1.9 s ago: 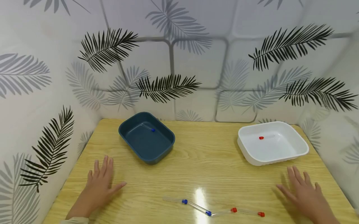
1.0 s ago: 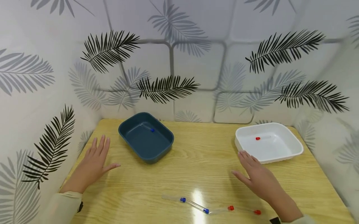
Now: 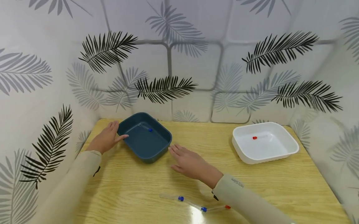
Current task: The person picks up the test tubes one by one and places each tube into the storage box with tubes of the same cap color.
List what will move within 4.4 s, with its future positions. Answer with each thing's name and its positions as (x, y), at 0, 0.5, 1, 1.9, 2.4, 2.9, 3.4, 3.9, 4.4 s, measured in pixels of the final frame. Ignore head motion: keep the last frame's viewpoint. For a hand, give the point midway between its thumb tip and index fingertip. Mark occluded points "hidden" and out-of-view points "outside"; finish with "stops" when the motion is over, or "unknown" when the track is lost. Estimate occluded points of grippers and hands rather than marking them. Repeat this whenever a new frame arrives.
dark blue storage box: (144, 138) (146, 137) (147, 137) (149, 138) (152, 139) (156, 142) (163, 144) (169, 146) (171, 148)
left hand: (128, 128) (132, 126) (132, 127) (132, 130) (135, 130) (140, 130) (149, 128) (159, 127) unknown
right hand: (172, 154) (163, 152) (163, 152) (167, 151) (170, 153) (172, 159) (175, 164) (177, 171) unknown

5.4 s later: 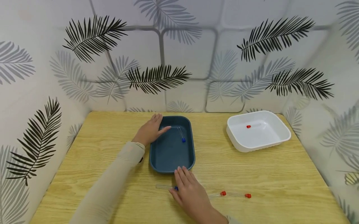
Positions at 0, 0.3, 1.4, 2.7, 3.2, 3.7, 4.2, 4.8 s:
right hand: (174, 175) (174, 176) (175, 175) (261, 136) (277, 132) (276, 132) (273, 131) (269, 127)

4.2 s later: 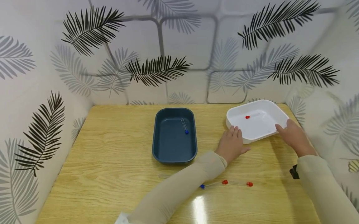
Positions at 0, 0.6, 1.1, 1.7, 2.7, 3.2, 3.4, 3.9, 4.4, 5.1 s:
white storage box: (257, 121) (253, 121) (247, 123) (239, 126) (229, 130) (229, 132) stops
left hand: (240, 137) (240, 141) (239, 146) (239, 152) (242, 162) (244, 165) (244, 167) (242, 166) (240, 161) (214, 140)
right hand: (275, 121) (271, 117) (266, 115) (255, 112) (236, 110) (233, 111) (233, 112) (232, 113) (233, 110) (259, 129)

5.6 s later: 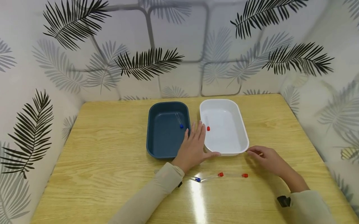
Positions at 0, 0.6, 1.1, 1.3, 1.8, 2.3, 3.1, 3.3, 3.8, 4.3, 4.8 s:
red-capped test tube: (236, 175) (236, 175) (236, 175) (235, 173) (235, 173) (238, 170) (267, 145) (263, 141) (245, 131) (231, 126) (223, 130)
right hand: (242, 149) (233, 165) (229, 169) (228, 169) (228, 170) (234, 167) (259, 141) (257, 136) (242, 127) (228, 124) (220, 128)

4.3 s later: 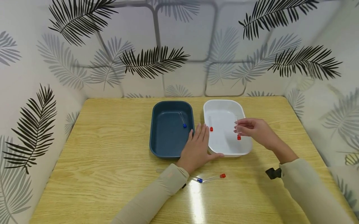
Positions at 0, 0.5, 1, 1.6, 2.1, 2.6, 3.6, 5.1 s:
red-capped test tube: (237, 128) (228, 132) (222, 138) (221, 140) (221, 141) (220, 141) (219, 140) hidden
right hand: (232, 126) (224, 129) (219, 133) (217, 135) (217, 136) (217, 136) (217, 133) (250, 143)

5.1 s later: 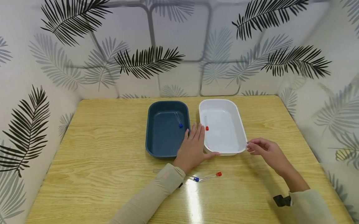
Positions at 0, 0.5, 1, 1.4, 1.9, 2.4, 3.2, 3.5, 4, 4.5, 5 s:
red-capped test tube: (210, 177) (210, 177) (210, 177) (210, 177) (210, 180) (209, 181) (215, 182) (221, 179) (237, 170) (242, 151) (236, 128)
right hand: (244, 141) (240, 156) (223, 167) (216, 170) (209, 174) (205, 176) (211, 176) (217, 174) (228, 163) (234, 146) (230, 125)

